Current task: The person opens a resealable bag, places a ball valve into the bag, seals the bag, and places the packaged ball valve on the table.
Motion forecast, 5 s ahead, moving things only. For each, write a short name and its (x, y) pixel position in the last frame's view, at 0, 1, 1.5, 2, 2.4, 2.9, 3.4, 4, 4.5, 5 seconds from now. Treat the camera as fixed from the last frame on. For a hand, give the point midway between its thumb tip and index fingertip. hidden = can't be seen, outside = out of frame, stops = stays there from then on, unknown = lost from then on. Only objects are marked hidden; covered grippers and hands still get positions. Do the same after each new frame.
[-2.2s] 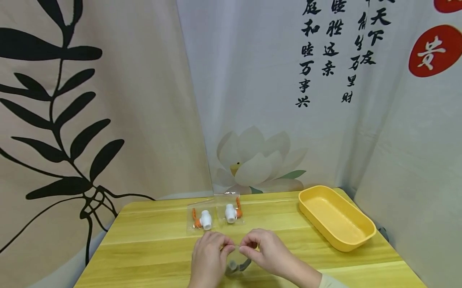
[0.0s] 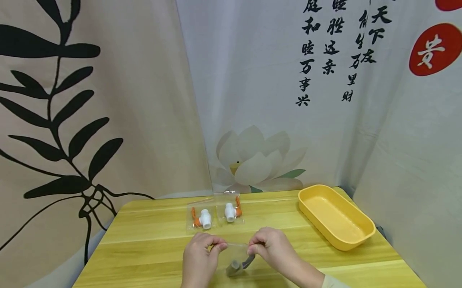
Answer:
clear resealable bag containing a gray ball valve with a blue handle: (238, 261) (238, 260) (237, 259) (237, 260) (237, 260) (238, 261) (239, 262) (242, 264) (245, 264) (258, 246)
left hand: (222, 243) (222, 239) (221, 239) (223, 240) (224, 241) (227, 243) (229, 245) (234, 246) stops
right hand: (242, 250) (242, 247) (243, 246) (241, 246) (241, 246) (238, 248) (236, 248) (234, 250) (247, 247) (262, 224)

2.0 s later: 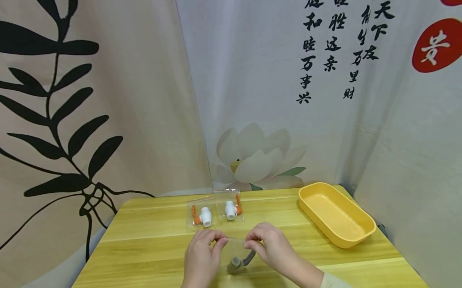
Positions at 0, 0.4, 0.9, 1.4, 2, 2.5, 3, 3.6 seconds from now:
clear resealable bag containing a gray ball valve with a blue handle: (238, 258) (237, 258) (238, 259) (239, 260) (242, 262) (245, 262) (259, 244) hidden
left hand: (223, 238) (224, 240) (227, 242) (229, 244) (234, 245) stops
right hand: (241, 245) (241, 245) (238, 246) (236, 247) (234, 249) (247, 245) (262, 223) unknown

